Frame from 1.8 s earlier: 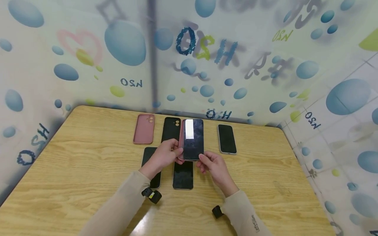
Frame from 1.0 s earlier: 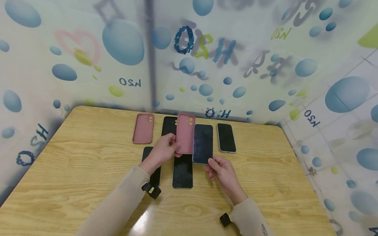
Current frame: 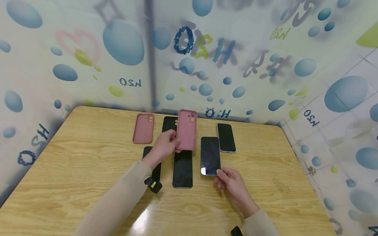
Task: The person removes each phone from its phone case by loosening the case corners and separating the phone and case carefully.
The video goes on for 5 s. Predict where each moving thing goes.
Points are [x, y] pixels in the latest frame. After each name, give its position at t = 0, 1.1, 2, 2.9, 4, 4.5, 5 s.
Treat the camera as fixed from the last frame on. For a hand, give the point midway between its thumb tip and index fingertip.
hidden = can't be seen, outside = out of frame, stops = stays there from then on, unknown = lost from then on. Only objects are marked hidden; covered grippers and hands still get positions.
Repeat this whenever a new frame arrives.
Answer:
blue-edged smartphone: [210, 156] [210, 169] stops
left hand: [177, 138] [178, 138] [179, 139] [179, 140] [184, 139] [186, 137] [187, 137]
right hand: [213, 174] [213, 186] [215, 191] [215, 169] [212, 153] [210, 149] [210, 148]

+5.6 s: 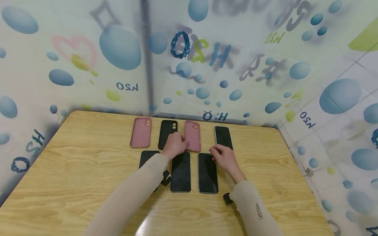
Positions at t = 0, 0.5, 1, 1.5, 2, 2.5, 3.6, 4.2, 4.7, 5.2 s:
black smartphone: [223, 138] [223, 138] [223, 138] [223, 138] [223, 138] [224, 139] [222, 139] [220, 138] [215, 137] [205, 139]
light blue phone case: [223, 138] [223, 138] [223, 138] [223, 138] [223, 138] [224, 139] [222, 139] [220, 138] [215, 137] [205, 139]
right hand: [207, 150] [208, 150] [217, 149] [223, 148] [226, 148] [226, 150] [226, 147] [223, 146] [219, 146] [210, 150]

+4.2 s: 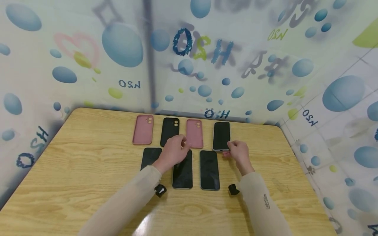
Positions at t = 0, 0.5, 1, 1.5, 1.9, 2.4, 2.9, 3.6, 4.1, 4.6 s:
black smartphone: [221, 136] [217, 135] [207, 137] [199, 139] [198, 139] [201, 146] stops
light blue phone case: [221, 136] [217, 135] [207, 137] [199, 139] [198, 139] [201, 146] stops
left hand: [186, 143] [185, 143] [189, 144] [192, 148] [190, 150] [191, 155] stops
right hand: [225, 144] [220, 144] [212, 147] [203, 150] [201, 152] [207, 135] stops

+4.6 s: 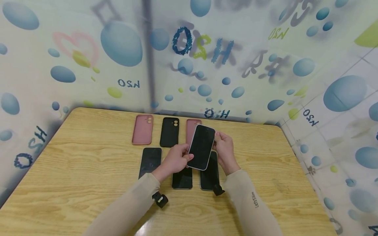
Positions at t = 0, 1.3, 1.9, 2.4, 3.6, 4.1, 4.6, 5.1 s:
black smartphone: [201, 147] [197, 143] [197, 140] [198, 141] [198, 142] [196, 141] stops
light blue phone case: [201, 147] [197, 143] [197, 140] [198, 141] [198, 142] [196, 141] stops
left hand: [188, 157] [187, 150] [185, 149] [185, 149] [186, 150] [183, 149] stops
right hand: [210, 133] [200, 144] [193, 157] [195, 158] [197, 162] [195, 162] [197, 165] [195, 165]

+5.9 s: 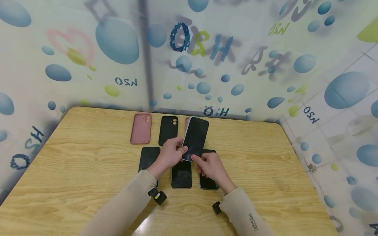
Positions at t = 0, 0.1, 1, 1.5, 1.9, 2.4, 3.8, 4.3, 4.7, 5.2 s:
black smartphone: [196, 140] [196, 140] [197, 139] [197, 138] [200, 138] [206, 139] [221, 147] [227, 150] [230, 152] [234, 157]
light blue phone case: [195, 140] [195, 140] [196, 139] [188, 136] [189, 137] [190, 136] [198, 133] [202, 131] [205, 130] [208, 130]
left hand: [184, 148] [184, 148] [185, 149] [186, 148] [187, 148] [185, 146] [189, 142] [192, 139] [195, 138] [198, 139]
right hand: [192, 163] [192, 163] [193, 163] [196, 158] [200, 158] [206, 159] [222, 166] [228, 169] [231, 172] [235, 177]

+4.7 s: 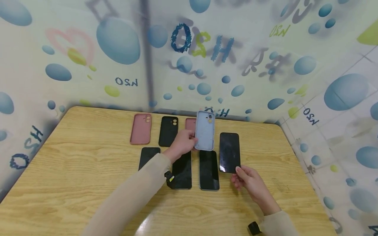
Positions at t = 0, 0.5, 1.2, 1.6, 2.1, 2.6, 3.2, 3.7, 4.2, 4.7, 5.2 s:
black smartphone: [230, 153] [234, 158] [237, 168] [236, 171] stops
light blue phone case: [205, 131] [208, 131] [211, 131] [211, 131] [212, 131] [212, 132] [212, 133] [212, 134] [215, 134] stops
left hand: [195, 139] [198, 139] [201, 138] [201, 139] [201, 140] [201, 142] [202, 143] [204, 142] [206, 141] stops
right hand: [231, 172] [235, 178] [239, 186] [238, 189] [238, 192] [241, 194] [244, 189] [237, 164] [235, 150] [235, 146] [234, 144]

